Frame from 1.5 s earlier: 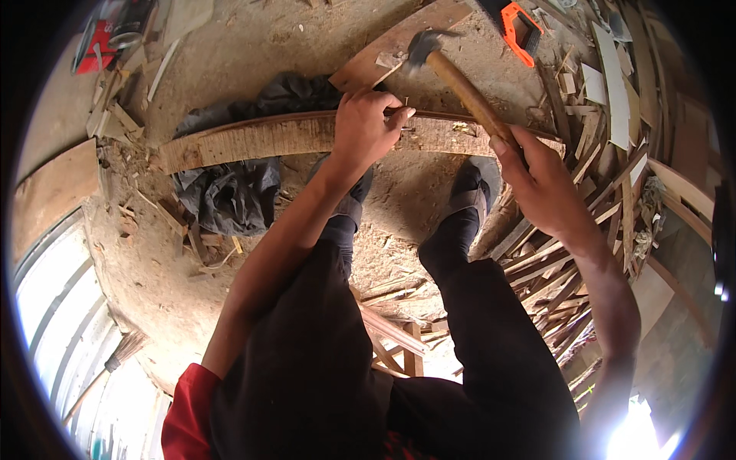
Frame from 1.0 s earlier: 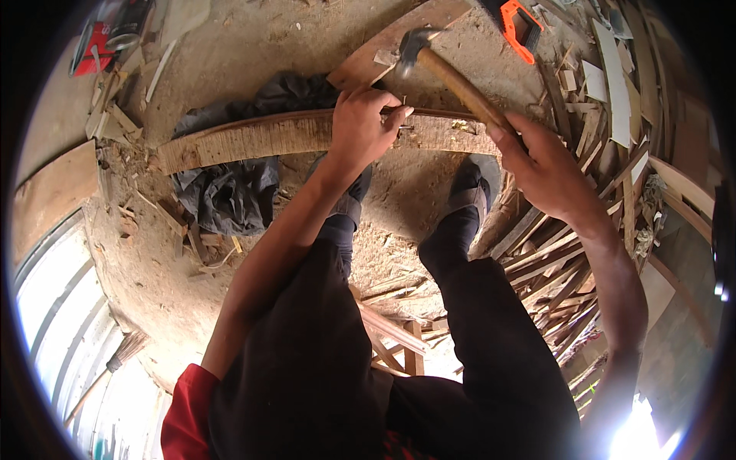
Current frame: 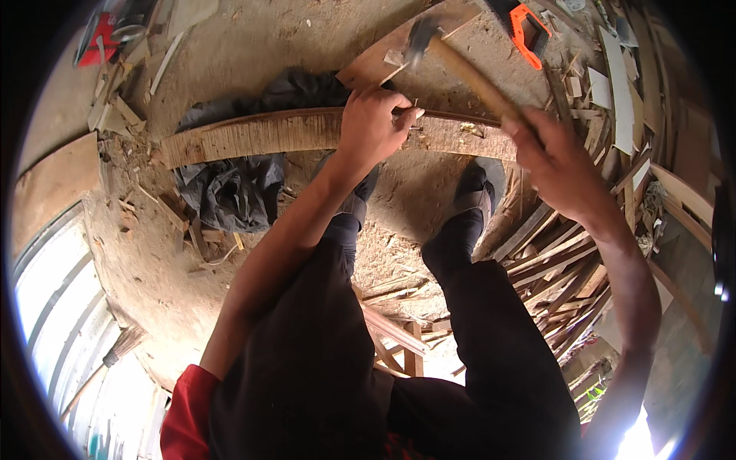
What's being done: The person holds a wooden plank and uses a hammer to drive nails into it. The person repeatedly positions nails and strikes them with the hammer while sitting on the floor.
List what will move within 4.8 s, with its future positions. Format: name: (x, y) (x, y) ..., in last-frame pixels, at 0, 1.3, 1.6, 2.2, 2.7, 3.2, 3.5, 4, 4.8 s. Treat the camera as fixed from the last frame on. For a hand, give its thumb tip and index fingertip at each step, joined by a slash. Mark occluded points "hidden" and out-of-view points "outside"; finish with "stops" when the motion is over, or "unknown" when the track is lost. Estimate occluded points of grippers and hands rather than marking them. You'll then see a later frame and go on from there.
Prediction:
claw hammer with wooden handle: (466, 72) (491, 89) (482, 93) (463, 138) (450, 146) (474, 134) (471, 139) (448, 147) (449, 135)
long rough wooden plank: (359, 129) (365, 129) (365, 128) (376, 127) (378, 128) (377, 127) (379, 125) stops
left hand: (422, 110)/(407, 107) (422, 115)/(406, 112) (421, 113)/(404, 109) (416, 110)/(403, 106) (420, 110)/(405, 109) (403, 96)/(400, 95) (382, 79)/(387, 77) (378, 77)/(385, 72) (375, 78)/(383, 75)
right hand: (509, 122)/(515, 144) (504, 165)/(511, 173) (497, 164)/(503, 165) (461, 194)/(475, 179) (456, 193)/(469, 181) (464, 188)/(476, 176) (461, 196)/(477, 181) (459, 198)/(472, 181) (460, 188)/(473, 176)

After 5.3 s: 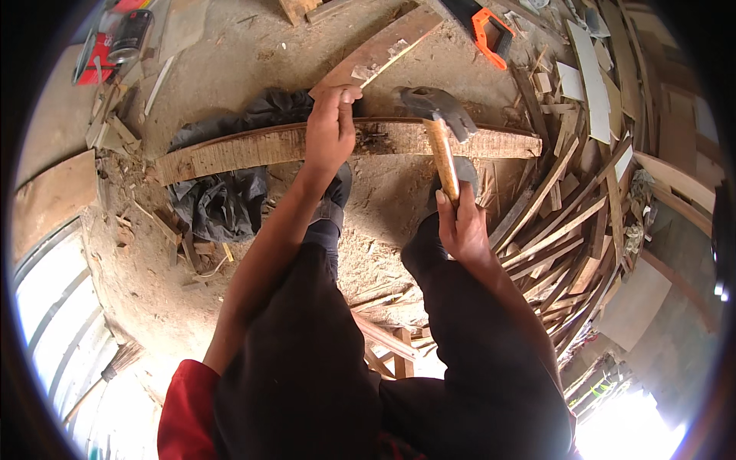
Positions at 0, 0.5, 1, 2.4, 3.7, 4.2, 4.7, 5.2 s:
claw hammer with wooden handle: (440, 146) (418, 140) (402, 136) (403, 151) (395, 142) (428, 112) (398, 152) (415, 144)
long rough wooden plank: (355, 137) (339, 138) (328, 139) (334, 140) (334, 142) (344, 139) stops
left hand: (351, 96)/(357, 94) (298, 99)/(295, 92) (305, 105)/(302, 103) (298, 106)/(297, 103) (303, 101)/(302, 101) (297, 104)/(297, 100) stops
right hand: (439, 197)/(448, 186) (457, 185)/(465, 167) (450, 166)/(450, 146) (444, 178)/(474, 188) (455, 175)/(477, 179) (473, 160)/(492, 180) (447, 184)/(468, 186) (467, 164)/(484, 164)

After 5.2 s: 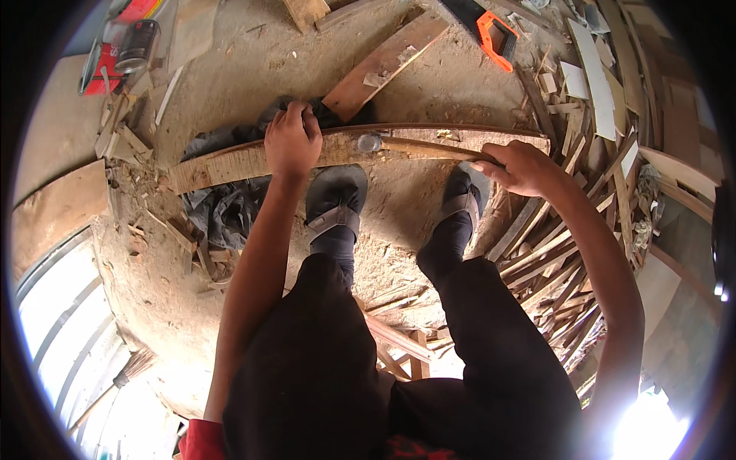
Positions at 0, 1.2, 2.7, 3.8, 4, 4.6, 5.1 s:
claw hammer with wooden handle: (425, 149) (426, 142) (397, 167) (382, 172) (492, 120) (495, 167) (508, 166)
long rough wooden plank: (354, 146) (341, 144) (350, 155) (345, 162) (343, 156) (353, 152) (351, 137)
left hand: (306, 114)/(306, 108) (399, 141)/(382, 126) (326, 187)/(338, 136) (328, 187)/(331, 143) (333, 181)/(329, 136) (245, 166)/(249, 177) (247, 127)/(244, 129)
right hand: (477, 167)/(493, 166) (548, 110)/(531, 155) (441, 166)/(435, 215) (417, 208)/(440, 234) (532, 178)/(541, 198) (510, 217)/(509, 215) (528, 223)/(538, 204)

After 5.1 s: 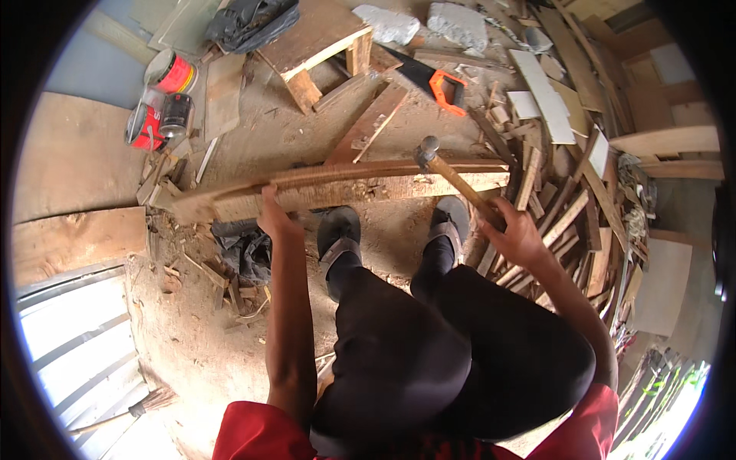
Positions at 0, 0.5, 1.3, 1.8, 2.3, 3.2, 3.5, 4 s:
claw hammer with wooden handle: (457, 182) (598, 239) (542, 212) (455, 179) (465, 194) (470, 202) (461, 200) (471, 230)
long rough wooden plank: (345, 187) (494, 56) (557, 140) (525, 116) (550, 128) (567, 154) (583, 157) (618, 222)
right hand: (483, 221)/(491, 205) (566, 308)/(562, 300) (512, 275)/(486, 275) (444, 233)/(438, 242) (451, 251)/(427, 269) (449, 246)/(434, 266) (443, 239)/(428, 258) (432, 232)/(429, 260)

